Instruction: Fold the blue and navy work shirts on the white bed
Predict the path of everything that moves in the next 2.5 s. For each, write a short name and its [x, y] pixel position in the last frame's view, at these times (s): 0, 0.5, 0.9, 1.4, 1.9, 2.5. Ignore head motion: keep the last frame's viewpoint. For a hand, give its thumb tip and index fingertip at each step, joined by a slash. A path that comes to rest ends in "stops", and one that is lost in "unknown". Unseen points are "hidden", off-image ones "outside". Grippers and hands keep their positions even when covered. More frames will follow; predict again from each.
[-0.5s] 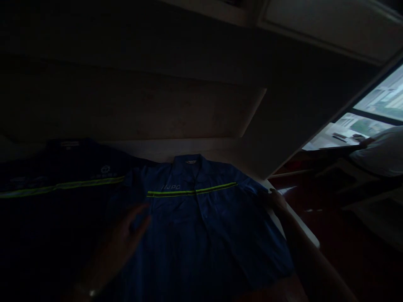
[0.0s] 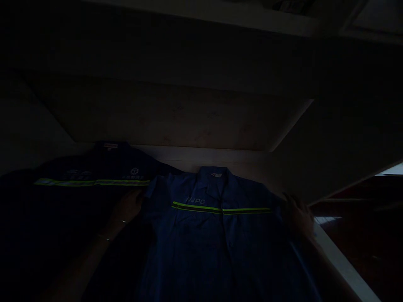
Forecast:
blue work shirt with thin yellow stripe: [224, 243] [222, 243] [218, 233] [218, 233] [215, 215] [210, 211]
right hand: [287, 204]/[287, 195] [283, 212]/[281, 201] [242, 210]/[241, 199] [232, 187]/[233, 185] [208, 173]/[209, 167] [211, 167]/[211, 162]

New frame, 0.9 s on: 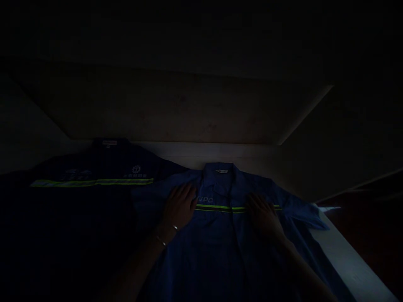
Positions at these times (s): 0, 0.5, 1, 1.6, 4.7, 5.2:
blue work shirt with thin yellow stripe: [230, 242] [230, 242] [225, 215] [219, 210] [229, 229] [224, 238]
left hand: [197, 201]/[197, 190] [194, 195]/[193, 183] [166, 177]/[163, 177] [159, 165]/[159, 166] unknown
right hand: [251, 207]/[249, 196] [241, 184]/[240, 181] [214, 169]/[214, 162] [217, 163]/[216, 158] [284, 194]/[281, 185] [244, 195]/[242, 185]

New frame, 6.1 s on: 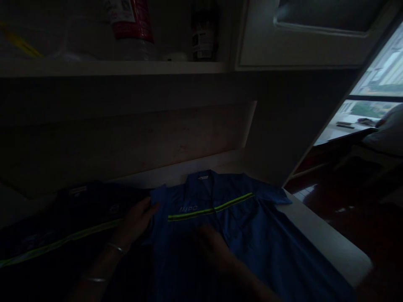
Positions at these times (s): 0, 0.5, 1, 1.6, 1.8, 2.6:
left hand: [164, 202]/[163, 201] [187, 221]/[183, 207] stops

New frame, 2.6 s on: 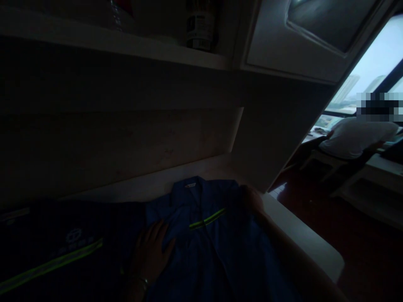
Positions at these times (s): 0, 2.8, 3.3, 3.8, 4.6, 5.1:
blue work shirt with thin yellow stripe: [214, 243] outside [238, 277] [220, 251] [210, 205] [210, 205]

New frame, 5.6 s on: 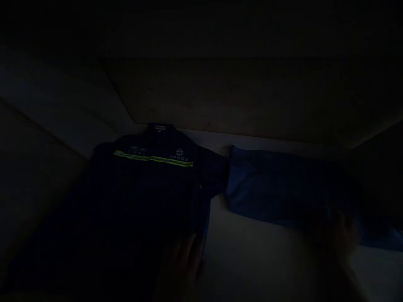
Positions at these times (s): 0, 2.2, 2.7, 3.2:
navy work shirt with chest logos and yellow stripe: [135, 214] [204, 232] [207, 224] [201, 231]
left hand: [202, 262]/[204, 242] [145, 162]/[147, 167] unknown
right hand: [313, 215]/[315, 203] [283, 201]/[285, 190] [286, 194]/[292, 188] [271, 190]/[264, 179]

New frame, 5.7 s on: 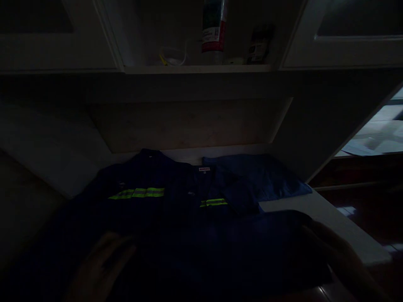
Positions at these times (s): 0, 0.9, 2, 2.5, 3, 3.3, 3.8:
navy work shirt with chest logos and yellow stripe: [217, 239] [210, 198] [213, 160] [249, 168] [248, 176] [248, 171] [248, 171]
left hand: [135, 238]/[135, 231] [162, 174]/[158, 175] unknown
right hand: [294, 221]/[292, 218] [246, 170]/[247, 170] [248, 143]/[246, 145] unknown

